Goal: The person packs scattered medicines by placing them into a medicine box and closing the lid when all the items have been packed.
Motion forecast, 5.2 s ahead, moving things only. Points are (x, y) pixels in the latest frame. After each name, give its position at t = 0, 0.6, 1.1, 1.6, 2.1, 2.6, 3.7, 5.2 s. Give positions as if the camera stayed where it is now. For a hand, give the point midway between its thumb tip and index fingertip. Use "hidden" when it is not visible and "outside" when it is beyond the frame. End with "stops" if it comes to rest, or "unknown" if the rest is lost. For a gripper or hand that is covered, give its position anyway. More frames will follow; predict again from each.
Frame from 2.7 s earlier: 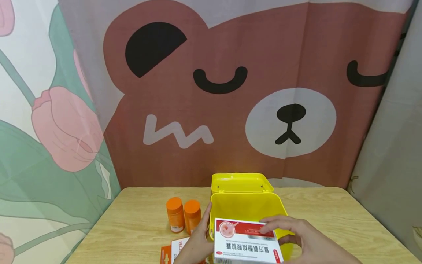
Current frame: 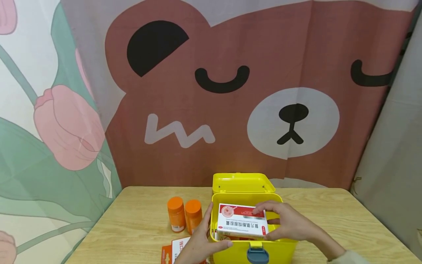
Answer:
red and white medicine carton: (242, 221) (241, 227) (239, 230) stops
left hand: (222, 218) (222, 219) (222, 219) (223, 219) (222, 220) (223, 219) (206, 213) (182, 247)
right hand: (260, 227) (258, 231) (256, 235) (253, 236) (252, 237) (253, 238) (265, 202) (286, 210)

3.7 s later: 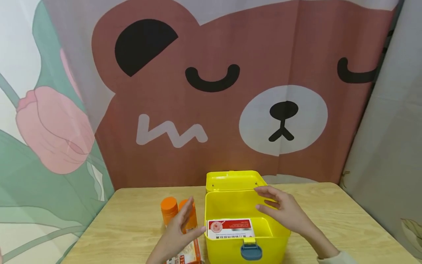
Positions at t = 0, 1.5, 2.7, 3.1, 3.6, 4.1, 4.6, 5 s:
orange and white bandage box: (185, 254) (185, 254) (196, 255) (196, 258) (195, 255) (190, 256) (193, 248) (208, 241)
left hand: (200, 212) (176, 246) (176, 254) (175, 254) (170, 250) (163, 251) (162, 243) (168, 234)
right hand: (257, 199) (277, 205) (279, 212) stops

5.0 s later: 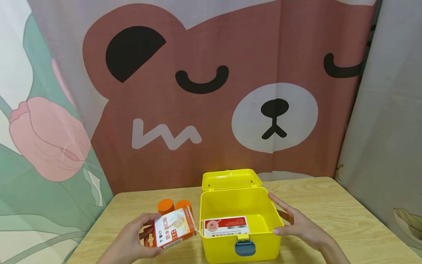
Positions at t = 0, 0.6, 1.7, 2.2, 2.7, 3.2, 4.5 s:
orange and white bandage box: (172, 228) (174, 220) (194, 211) (204, 209) (215, 209) (223, 208) (233, 212)
left hand: (164, 234) (166, 225) (187, 216) (196, 215) (206, 214) (215, 212) (227, 215)

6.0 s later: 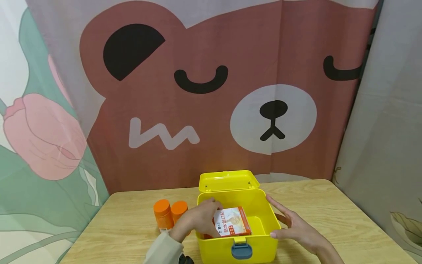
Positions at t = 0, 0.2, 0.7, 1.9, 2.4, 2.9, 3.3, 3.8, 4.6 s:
left hand: (226, 226) (226, 227) (223, 230) (222, 227) (223, 215) (217, 201) (205, 195) (189, 191) (167, 197)

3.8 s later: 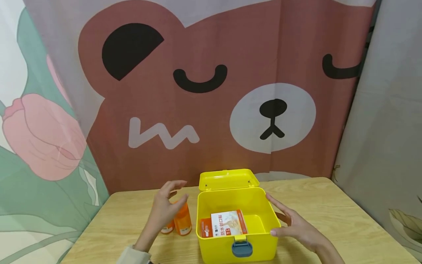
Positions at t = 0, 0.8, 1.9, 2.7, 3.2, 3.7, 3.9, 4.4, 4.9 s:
orange pill bottle: (166, 224) (166, 224) (165, 218) (167, 217) (167, 215) (167, 215) (165, 213) (162, 208) (165, 202)
left hand: (189, 190) (168, 196) (165, 203) (167, 208) (168, 207) (167, 207) (165, 205) (162, 198) (164, 191)

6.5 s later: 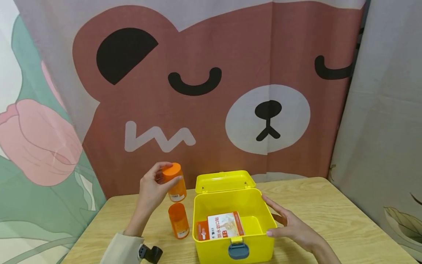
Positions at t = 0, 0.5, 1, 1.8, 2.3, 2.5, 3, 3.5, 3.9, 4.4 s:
orange pill bottle: (175, 183) (186, 182) (198, 183) (214, 185) (224, 188) (229, 188) (237, 192) (243, 194) (246, 197) (248, 206)
left hand: (177, 172) (189, 171) (202, 171) (219, 174) (230, 177) (234, 177) (244, 180) (250, 184) (253, 187) (255, 198)

